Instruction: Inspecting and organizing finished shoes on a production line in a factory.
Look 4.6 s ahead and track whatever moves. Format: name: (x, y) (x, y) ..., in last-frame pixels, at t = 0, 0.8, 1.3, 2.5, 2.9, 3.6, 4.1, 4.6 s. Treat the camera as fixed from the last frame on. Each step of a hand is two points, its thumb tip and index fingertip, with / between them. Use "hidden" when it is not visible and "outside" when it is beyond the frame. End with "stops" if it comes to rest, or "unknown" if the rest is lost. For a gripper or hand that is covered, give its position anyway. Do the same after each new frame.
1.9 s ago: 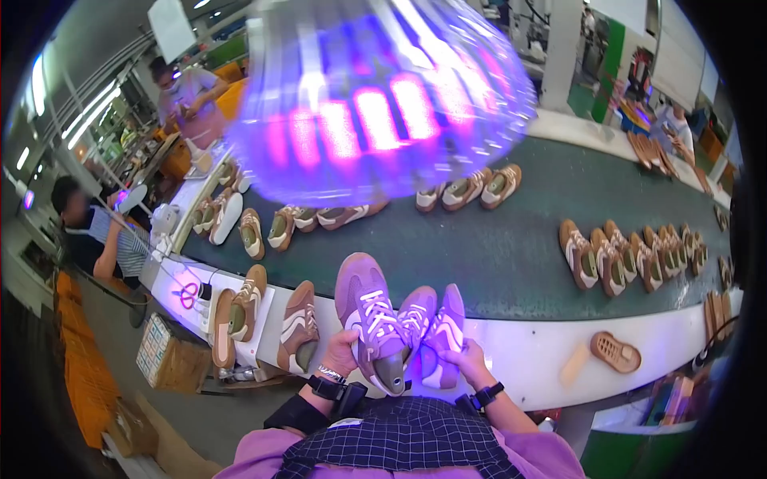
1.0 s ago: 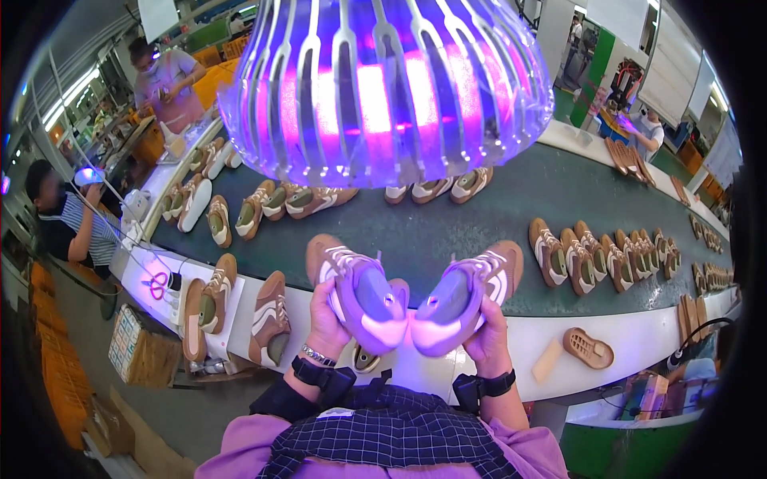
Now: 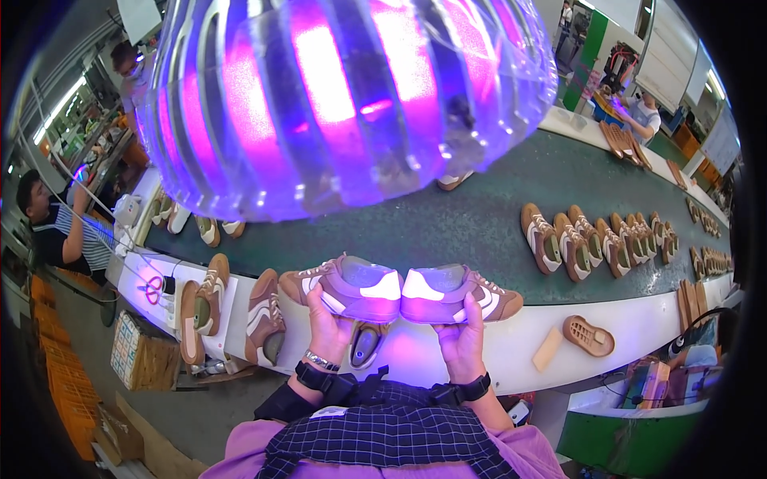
brown sneaker with white stripes: (342, 290) (341, 290) (344, 291) (357, 215) stops
brown sneaker with white stripes: (460, 296) (460, 297) (461, 299) (476, 215) (494, 154) stops
brown sneaker with white stripes: (369, 335) (369, 335) (369, 335) (369, 335) (369, 335) (382, 327) (391, 320) (404, 319)
brown sneaker with white stripes: (539, 238) (539, 238) (539, 238) (539, 238) (546, 233) (429, 293) (324, 352) (343, 345)
left hand: (316, 282)/(337, 268) (315, 282)/(338, 271) (318, 284)/(340, 274) (339, 295)/(339, 296) (335, 327)/(335, 325) (409, 291)/(419, 282) (314, 350)/(320, 336) (332, 334)/(348, 331)
right hand: (473, 295)/(458, 283) (474, 297)/(458, 285) (472, 298)/(455, 287) (514, 208)/(496, 200) (524, 218)/(540, 217) (464, 329)/(454, 308) (377, 339)/(398, 320) (394, 334)/(403, 319)

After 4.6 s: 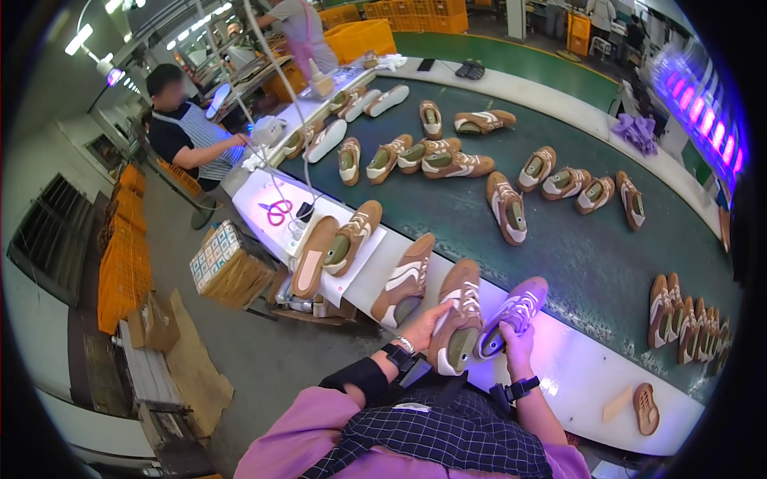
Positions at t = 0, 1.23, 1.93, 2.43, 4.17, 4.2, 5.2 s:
brown sneaker with white stripes: (513, 316) (511, 316) (485, 306) (496, 317) stops
brown sneaker with white stripes: (404, 281) (404, 281) (404, 281) (442, 278) (440, 295) stops
brown sneaker with white stripes: (352, 237) (350, 236) (392, 267) (422, 280) stops
brown sneaker with white stripes: (659, 311) (659, 311) (659, 311) (659, 311) (535, 318) (535, 318) (526, 319)
brown sneaker with white stripes: (674, 305) (674, 305) (674, 305) (674, 305) (651, 318) (650, 317) (600, 338)
left hand: (451, 302)/(464, 306) (343, 255)/(339, 240) (380, 293)/(377, 268) (458, 283)/(458, 271) (556, 302)/(562, 312) (557, 302)/(564, 313) (543, 322)/(556, 313)
right hand: (504, 325)/(514, 315) (493, 326)/(516, 326) (458, 329)/(483, 320) (625, 346)/(621, 345) (655, 330)/(653, 329) (655, 330)/(651, 329) (619, 369)/(600, 339)

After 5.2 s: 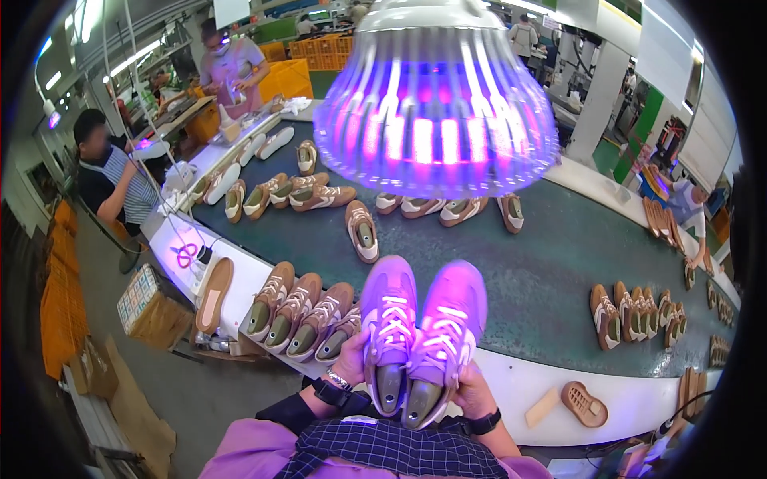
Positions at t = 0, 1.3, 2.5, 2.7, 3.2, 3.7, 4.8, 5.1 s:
brown sneaker with white stripes: (340, 334) (340, 334) (340, 334) (340, 334) (340, 334) (340, 334) (340, 334) (368, 329)
brown sneaker with white stripes: (388, 332) (385, 301) (390, 305) (397, 315) (403, 326) (391, 352) (400, 366) (400, 366)
brown sneaker with white stripes: (445, 341) (490, 333) (496, 339) (482, 353) (476, 381) stops
left hand: (361, 326)/(389, 320) (374, 290)/(393, 289) (380, 291)/(396, 291) (391, 294)/(409, 293) (396, 301)/(417, 303) (384, 336)/(399, 346) (343, 328)/(344, 321) (364, 351)/(353, 323)
right hand: (458, 370)/(442, 342) (501, 336)/(489, 324) (502, 341)/(494, 331) (499, 349)/(484, 339) (492, 377)/(476, 370) (495, 386)/(479, 379) (495, 379)/(476, 372) (493, 380)/(477, 371)

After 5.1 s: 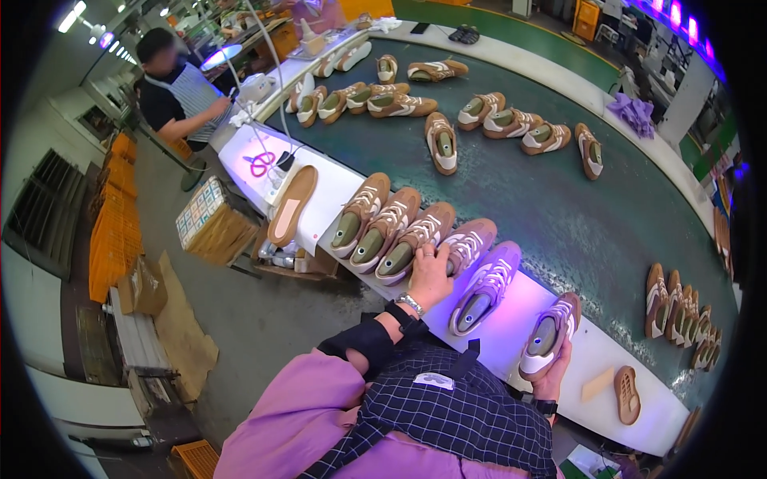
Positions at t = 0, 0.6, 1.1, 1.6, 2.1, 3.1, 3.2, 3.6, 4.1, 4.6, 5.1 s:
brown sneaker with white stripes: (416, 242) (423, 239) (418, 250) (527, 231) (563, 265) (530, 239) (531, 240) (532, 241) (529, 241) (548, 224) (529, 269)
brown sneaker with white stripes: (550, 335) (551, 335) (554, 335) (575, 290) (591, 297) (600, 309) (599, 310) (600, 311) (605, 319) (584, 333) (565, 318)
left hand: (450, 278)/(445, 246) (415, 259)/(400, 234) (412, 270)/(411, 249) (493, 295)/(501, 222) (556, 256)/(567, 253) (539, 240)/(539, 222) (539, 242)/(539, 223) (542, 242)/(541, 226) (544, 245)/(541, 226) (550, 229)/(570, 237) (528, 256)/(535, 274)
right hand: (566, 334)/(552, 320) (566, 333)/(551, 320) (567, 338)/(553, 325) (593, 330)/(561, 297) (627, 309)/(613, 285) (624, 317)/(615, 298) (623, 318)/(615, 298) (624, 317)/(614, 300) (619, 322)/(612, 307) (601, 359)/(590, 331) (586, 357)/(574, 324)

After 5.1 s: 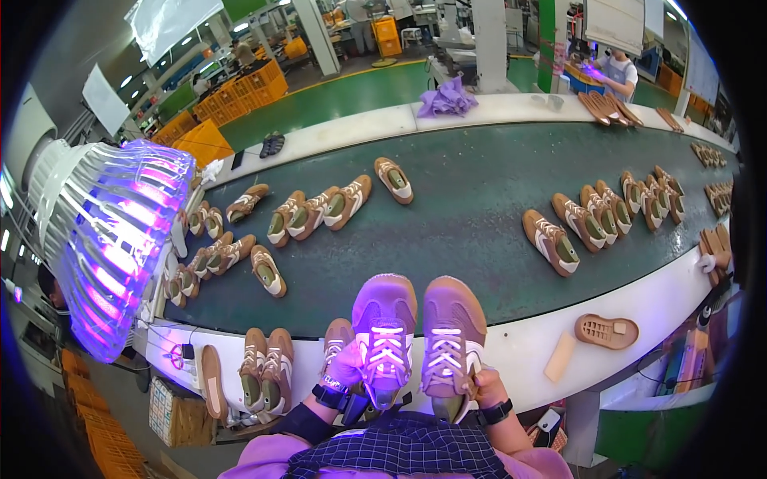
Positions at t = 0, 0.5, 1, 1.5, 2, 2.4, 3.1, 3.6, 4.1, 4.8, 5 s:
brown sneaker with white stripes: (385, 335) (326, 277) (329, 265) stops
brown sneaker with white stripes: (453, 344) (463, 357) (438, 187) (440, 173) stops
brown sneaker with white stripes: (550, 242) (550, 242) (550, 242) (546, 242) (422, 309) (398, 322) (421, 329) (382, 361) (338, 351) (346, 340) (347, 341)
brown sneaker with white stripes: (579, 222) (579, 222) (579, 222) (579, 222) (579, 222) (559, 228) (541, 256) (443, 353) (441, 321) (465, 328) (465, 328)
left hand: (361, 337)/(389, 337) (310, 278)/(335, 275) (326, 315)/(329, 315) (403, 303)/(410, 301) (410, 314)/(417, 311) (391, 333)/(403, 327) (405, 337)/(429, 327) (357, 376)/(384, 353) (314, 352)/(328, 333) (330, 341)/(347, 330) (331, 341)/(349, 329)
right hand: (474, 377)/(451, 352) (484, 361)/(460, 358) (464, 188)/(457, 194) (549, 262)/(561, 249) (550, 222)/(563, 216) (566, 230)/(583, 223) (544, 267)/(541, 264) (482, 367)/(434, 360) (456, 322)/(440, 302) (469, 333)/(458, 317) (470, 332)/(458, 318)

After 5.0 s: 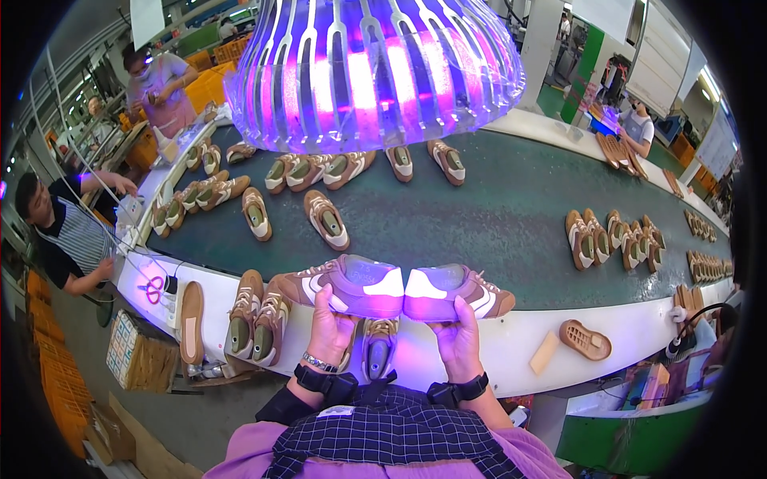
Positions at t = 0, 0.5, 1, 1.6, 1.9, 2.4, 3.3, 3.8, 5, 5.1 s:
brown sneaker with white stripes: (339, 287) (338, 290) (342, 287) (339, 292) (349, 289) (362, 230) stops
brown sneaker with white stripes: (458, 293) (458, 297) (461, 294) (468, 299) (470, 302) (474, 340) (466, 161) stops
brown sneaker with white stripes: (579, 239) (579, 239) (579, 239) (579, 239) (579, 239) (579, 239) (571, 242) (494, 269) (433, 285) (428, 289)
brown sneaker with white stripes: (596, 236) (596, 236) (596, 236) (596, 236) (596, 236) (596, 236) (596, 236) (596, 236) (529, 260) (524, 261)
left hand: (325, 283)/(343, 277) (326, 285)/(342, 279) (328, 283)/(345, 278) (330, 288)/(337, 279) (335, 276)/(346, 266) (334, 271)/(334, 274) (424, 266)/(424, 271) (484, 271)/(481, 272) (422, 295)/(445, 277) (417, 298)/(441, 278)
right hand: (461, 298)/(450, 285) (458, 301)/(447, 291) (460, 299)/(451, 288) (461, 305)/(457, 292) (468, 310)/(465, 294) (500, 338)/(482, 328) (572, 252)/(582, 253) (530, 281)/(515, 276) (547, 301)/(523, 272) (543, 305)/(518, 272)

